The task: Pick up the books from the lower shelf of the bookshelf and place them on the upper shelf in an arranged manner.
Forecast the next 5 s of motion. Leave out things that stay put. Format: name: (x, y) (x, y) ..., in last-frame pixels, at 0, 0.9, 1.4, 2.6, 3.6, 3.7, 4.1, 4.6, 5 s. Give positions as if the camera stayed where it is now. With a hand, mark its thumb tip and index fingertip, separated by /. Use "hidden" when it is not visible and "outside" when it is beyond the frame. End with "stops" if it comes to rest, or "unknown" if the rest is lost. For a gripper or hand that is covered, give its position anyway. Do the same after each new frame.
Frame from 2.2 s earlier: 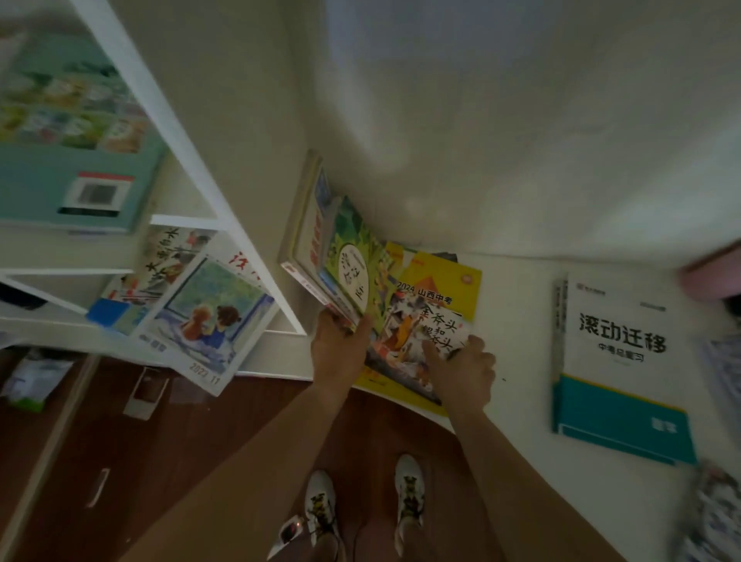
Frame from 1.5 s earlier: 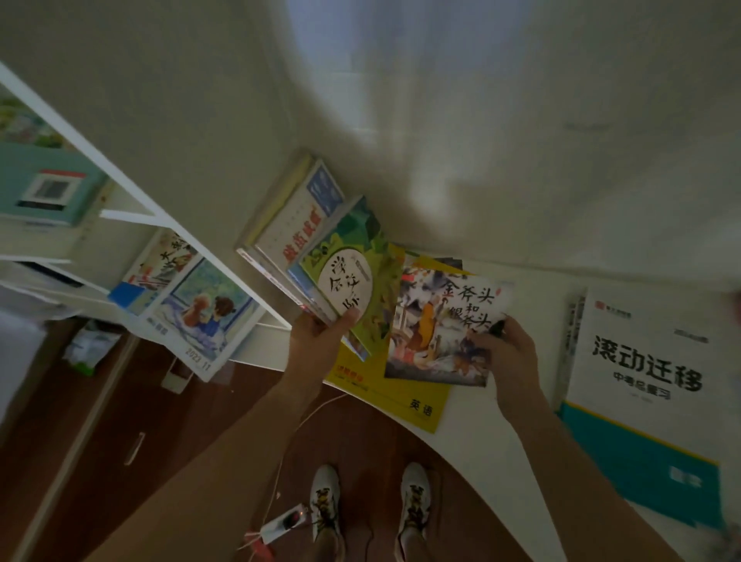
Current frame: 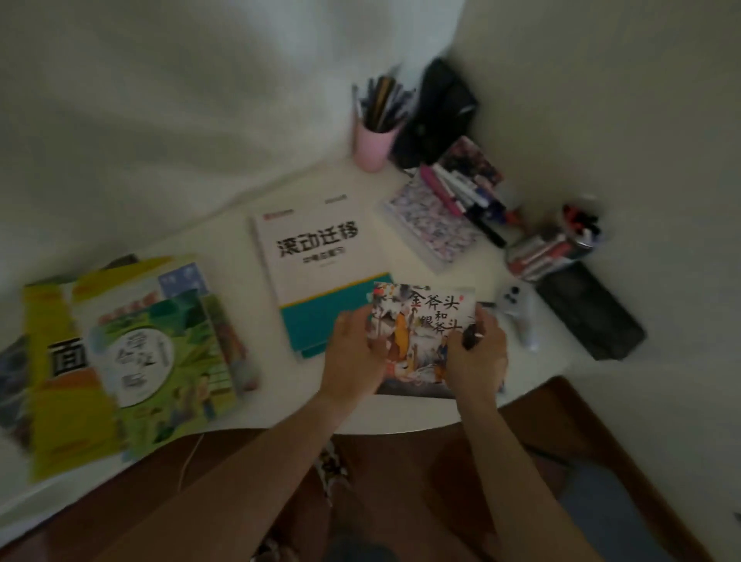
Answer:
golden axe picture book: (421, 338) (403, 329) stops
green book with white circle title: (160, 371) (148, 363) (147, 371) outside hidden hidden hidden hidden hidden
left hand: (380, 331)/(381, 312) (132, 372)/(96, 365) (135, 386)/(102, 381) (16, 375)/outside unknown
right hand: (458, 330)/(477, 304) (189, 336)/(208, 324) (190, 350)/(200, 340) (72, 320)/(21, 276) unknown

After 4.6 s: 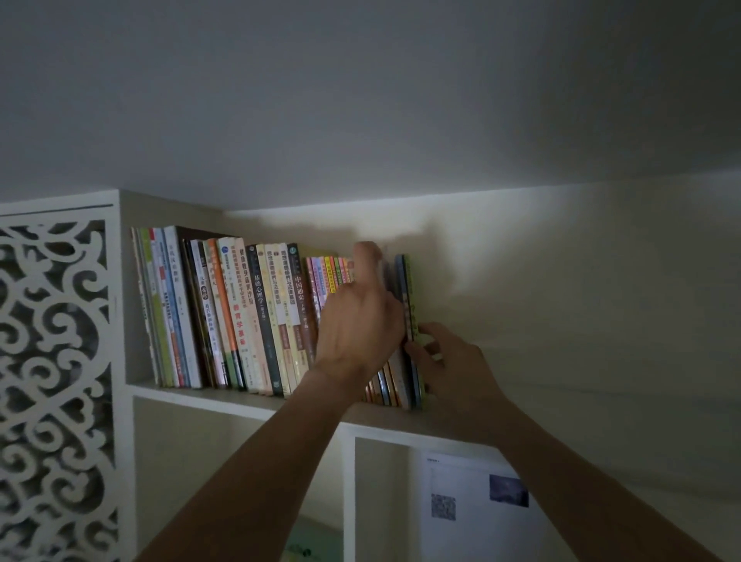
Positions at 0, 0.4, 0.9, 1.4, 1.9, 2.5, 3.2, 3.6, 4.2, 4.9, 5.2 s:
green book with white circle title: (412, 330) (410, 356) (406, 404) (406, 404) hidden hidden hidden hidden hidden hidden hidden
white book with red lettering: (395, 330) (398, 310) (432, 324) (404, 330) hidden hidden hidden hidden hidden hidden hidden
left hand: (382, 288)/(379, 259) (367, 231)/(330, 185) (423, 278)/(408, 245) (389, 352)/(373, 308) outside outside outside outside outside outside outside
right hand: (409, 339)/(409, 325) (421, 359)/(405, 366) (430, 399)/(442, 368) (398, 386)/(406, 370) outside outside outside outside outside outside outside

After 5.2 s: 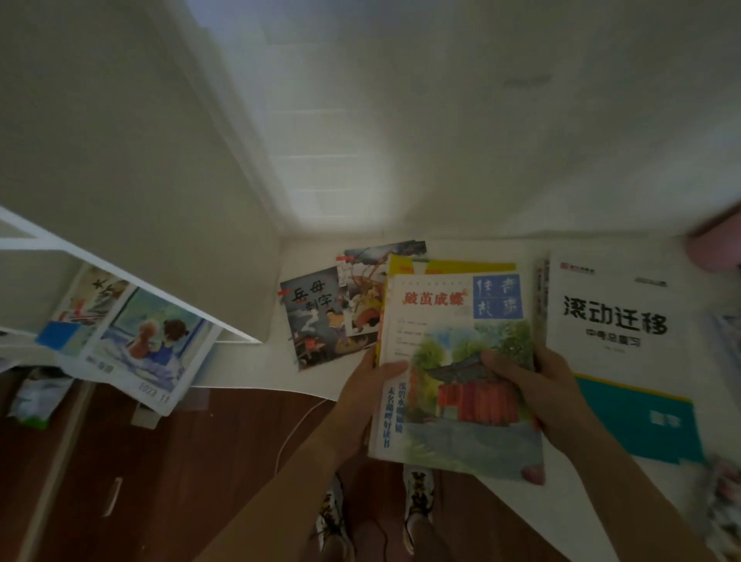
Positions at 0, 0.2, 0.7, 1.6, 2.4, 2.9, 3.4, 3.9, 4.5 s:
magazine with red pavilion cover: (456, 371) (526, 358) (648, 368) (467, 328) stops
bright yellow English workbook: (440, 268) (512, 250) (614, 269) (615, 348) stops
Monkey King picture book: (368, 287) (368, 287) (368, 287) (375, 285) (382, 286) (340, 282) (328, 339) (480, 383) outside
gray-blue picture book: (316, 317) (316, 317) (316, 317) (316, 317) (332, 280) (264, 292) (324, 313) (484, 348) outside
left hand: (411, 365)/(404, 345) (473, 348)/(462, 331) (573, 349)/(559, 317) (369, 336)/(363, 326) (365, 286)/(345, 284) (297, 305)/(290, 292) (314, 358)/(315, 340) (444, 385)/(472, 371) outside/(719, 521)
right hand: (484, 352)/(485, 341) (556, 346)/(559, 336) (671, 358)/(666, 361) (485, 314)/(482, 316) (383, 341)/(371, 322) (359, 302)/(373, 275) (357, 354)/(358, 326) (510, 411)/(546, 376) outside

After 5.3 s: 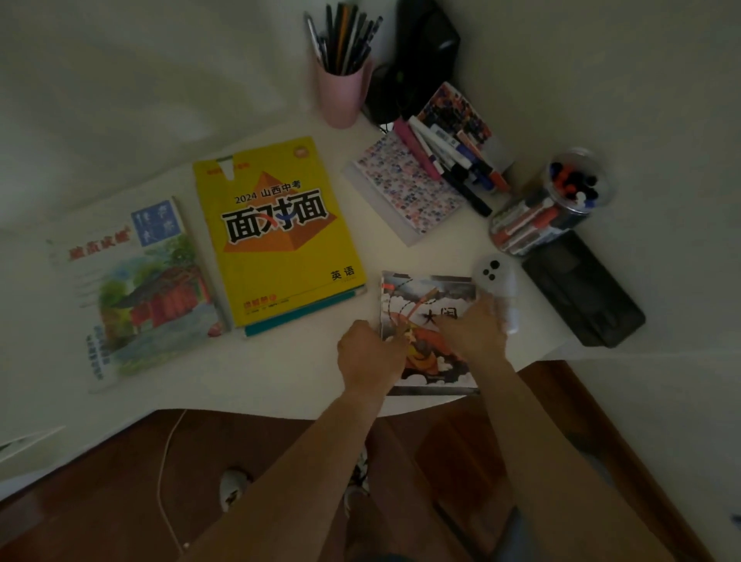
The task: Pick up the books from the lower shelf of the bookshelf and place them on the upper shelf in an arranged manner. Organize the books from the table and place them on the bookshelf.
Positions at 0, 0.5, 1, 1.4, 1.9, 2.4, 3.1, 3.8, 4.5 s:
magazine with red pavilion cover: (139, 290) (139, 290) (139, 290) (139, 290) (139, 290) (139, 290) (157, 295) (163, 275) (163, 275)
Monkey King picture book: (428, 330) (436, 336) (421, 341) (420, 341) (425, 329) (406, 304) stops
stack of small picture books: hidden (444, 312) (425, 325) (423, 321) (425, 341) (401, 319) stops
left hand: (400, 326)/(385, 343) (401, 346)/(399, 314) (397, 305)/(388, 302) (400, 351)/(379, 309) (393, 342)/(373, 332) (186, 325)/(176, 311) (68, 350)/(74, 352) outside outside
right hand: (436, 318)/(465, 301) (449, 346)/(458, 318) (448, 315)/(450, 310) (424, 342)/(442, 311) (428, 328)/(455, 333) (287, 313)/(299, 289) (156, 317)/(204, 294) outside outside

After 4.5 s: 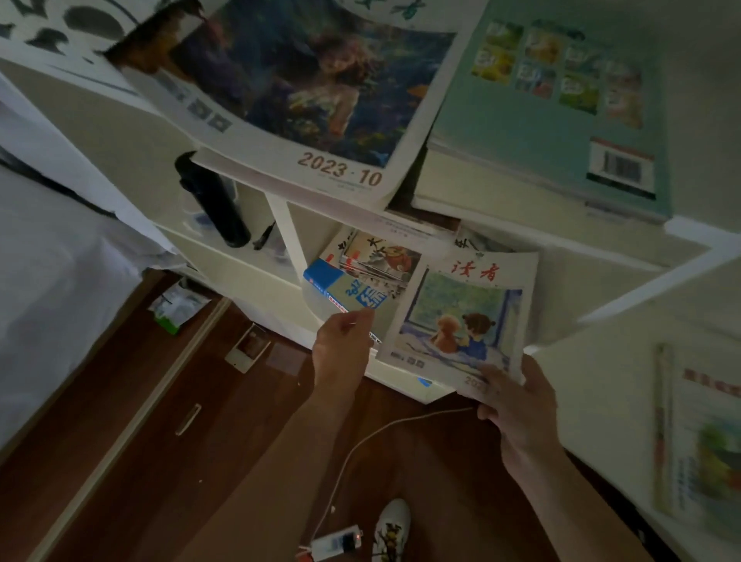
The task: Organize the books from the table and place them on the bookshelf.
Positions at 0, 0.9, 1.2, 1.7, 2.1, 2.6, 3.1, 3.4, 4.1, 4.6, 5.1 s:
Reader magazine with child and dog cover: (461, 322) outside outside outside outside outside outside outside hidden hidden hidden
left hand: (372, 308)/(370, 317) (676, 480)/(667, 451) (698, 457)/(688, 429) (696, 464)/(670, 430) outside outside outside outside unknown
right hand: (486, 365)/(491, 351) outside outside outside outside outside outside outside unknown

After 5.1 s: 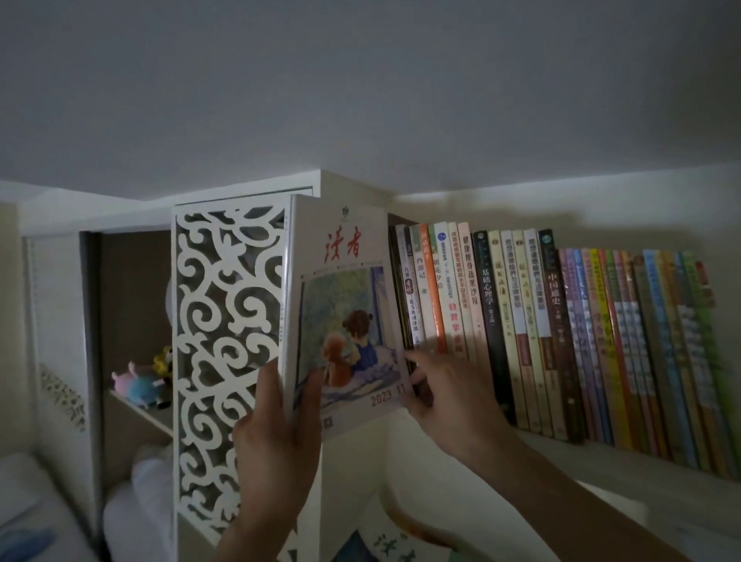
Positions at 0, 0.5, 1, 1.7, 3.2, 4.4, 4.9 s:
Reader magazine with child and dog cover: (345, 315) (335, 317) (286, 340) (302, 319) (340, 287) (393, 294) (393, 295)
row of upright books: (535, 334) (535, 334) (535, 334) (536, 314) (570, 325) (579, 329) (571, 329)
left hand: (318, 379)/(295, 386) (320, 374)/(292, 363) (273, 394)/(246, 379) (281, 386)/(263, 395) (312, 345)/(298, 336) (409, 330)/(395, 327) (420, 339)/(392, 295)
right hand: (394, 392)/(391, 362) (395, 388)/(391, 368) (392, 334)/(393, 298) (401, 352)/(409, 272) (411, 356)/(413, 291) (419, 348)/(432, 324) (420, 343)/(422, 285)

